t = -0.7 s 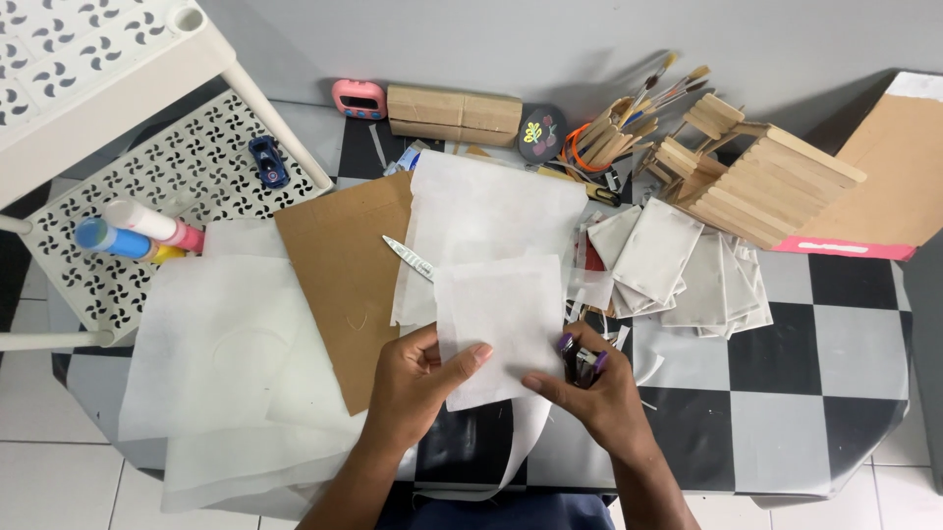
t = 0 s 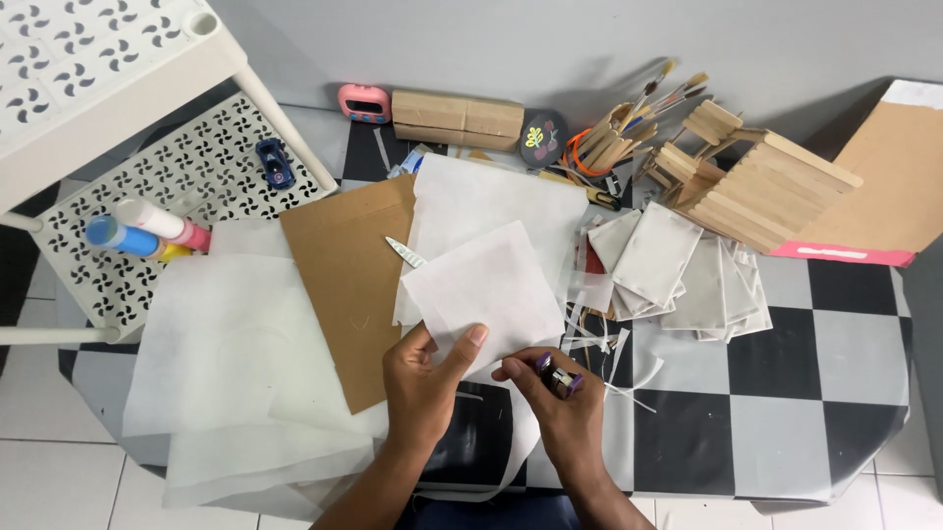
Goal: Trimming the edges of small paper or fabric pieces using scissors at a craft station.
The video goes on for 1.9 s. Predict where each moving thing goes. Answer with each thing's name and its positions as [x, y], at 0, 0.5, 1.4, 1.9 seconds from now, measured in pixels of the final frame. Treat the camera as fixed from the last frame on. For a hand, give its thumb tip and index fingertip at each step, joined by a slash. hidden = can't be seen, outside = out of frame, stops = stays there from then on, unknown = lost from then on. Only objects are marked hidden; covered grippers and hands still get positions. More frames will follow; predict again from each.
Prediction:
small purple stapler: [558, 377] [569, 371] [576, 361] [571, 351]
left hand: [482, 330]/[477, 344] [490, 339]/[488, 346] [484, 333]/[493, 314] [486, 344]/[482, 349]
right hand: [505, 360]/[503, 369] [520, 356]/[517, 381] [530, 357]/[528, 357] [528, 349]/[530, 361]

